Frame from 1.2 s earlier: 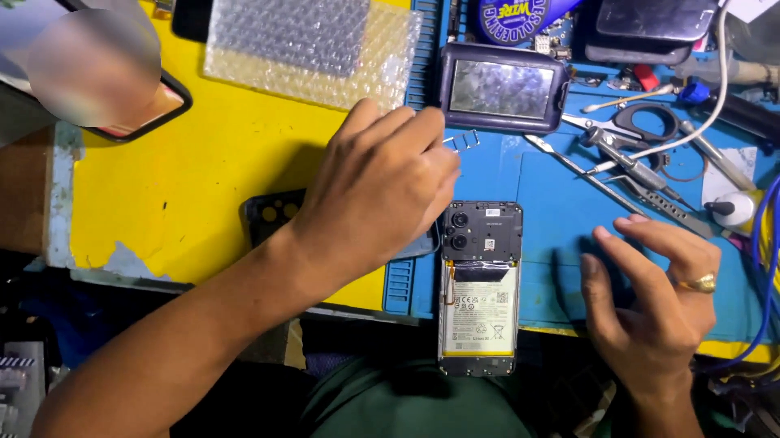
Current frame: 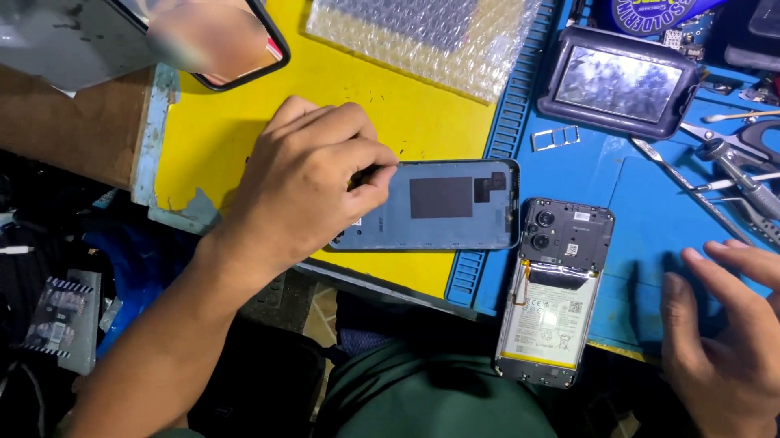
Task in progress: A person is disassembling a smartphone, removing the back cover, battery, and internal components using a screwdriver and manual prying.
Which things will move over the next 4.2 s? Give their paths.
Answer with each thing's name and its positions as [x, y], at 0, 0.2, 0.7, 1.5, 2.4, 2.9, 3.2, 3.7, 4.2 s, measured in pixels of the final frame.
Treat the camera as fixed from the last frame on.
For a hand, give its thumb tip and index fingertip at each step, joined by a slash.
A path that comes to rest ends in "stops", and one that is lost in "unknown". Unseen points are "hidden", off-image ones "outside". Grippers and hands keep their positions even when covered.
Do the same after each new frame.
left hand: [386, 163]/[385, 167] [391, 163]/[387, 167] [398, 166]/[393, 164] [394, 160]/[388, 173] [387, 163]/[385, 169] [382, 168]/[377, 176] [381, 164]/[382, 156] [377, 189]/[386, 166] [408, 216]/[389, 159]
right hand: [678, 275]/[695, 252] [677, 274]/[691, 250] [682, 276]/[695, 253] [682, 278]/[689, 262] [683, 275]/[689, 263] [596, 296]/[596, 256] [466, 280]/[464, 232] [464, 292]/[462, 231] [470, 294]/[465, 235]

